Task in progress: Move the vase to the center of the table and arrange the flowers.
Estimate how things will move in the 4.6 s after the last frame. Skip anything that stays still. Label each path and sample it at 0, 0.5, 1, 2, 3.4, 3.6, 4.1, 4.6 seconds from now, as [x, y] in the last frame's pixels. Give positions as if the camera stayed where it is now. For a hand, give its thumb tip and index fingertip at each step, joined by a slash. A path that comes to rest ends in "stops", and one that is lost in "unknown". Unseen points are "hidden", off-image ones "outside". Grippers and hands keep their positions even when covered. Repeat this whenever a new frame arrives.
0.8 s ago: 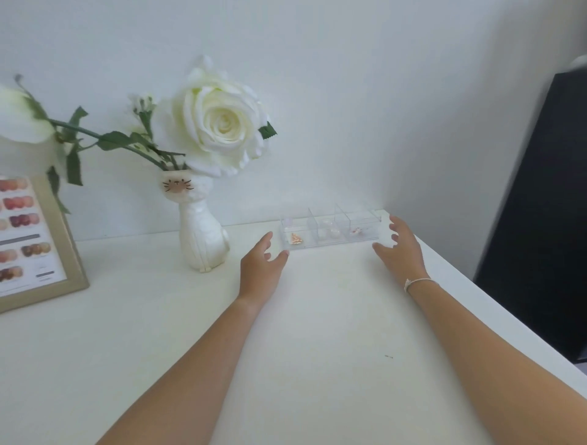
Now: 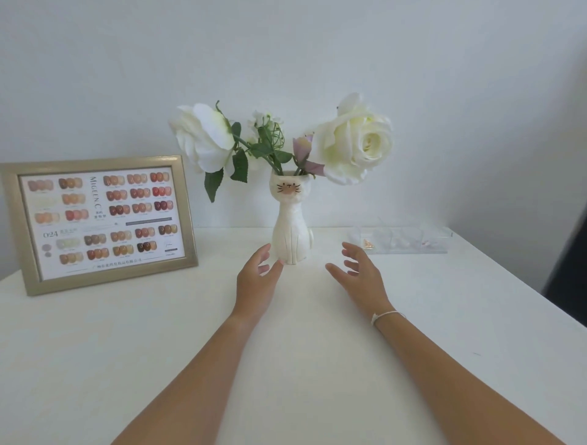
white rose with leafy stem: [202, 138] [202, 138] [202, 138] [202, 138] [206, 134] [218, 114] [256, 123] [259, 137]
large cream-white rose: [354, 142] [354, 142] [354, 142] [354, 142] [354, 142] [354, 142] [326, 157] [322, 156]
left hand: [280, 259]/[269, 242] [278, 236]/[272, 221] [282, 234]/[277, 219] [281, 234]/[277, 221] [211, 185]/[209, 176] [198, 150]/[204, 144] [235, 131]/[246, 123] [244, 144]/[219, 138]
right hand: [327, 264]/[340, 243] [295, 238]/[309, 221] [295, 234]/[301, 219] [355, 200]/[366, 181] [331, 220]/[331, 208] [338, 203]/[338, 192] [346, 169]/[340, 158] [344, 165]/[342, 150]

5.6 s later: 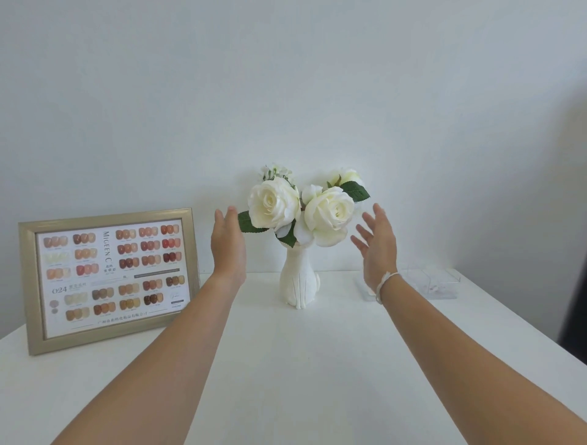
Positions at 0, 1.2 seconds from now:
left hand: [232, 207]/[222, 207] [239, 191]/[245, 184]
right hand: [377, 209]/[373, 202] [375, 181]/[356, 180]

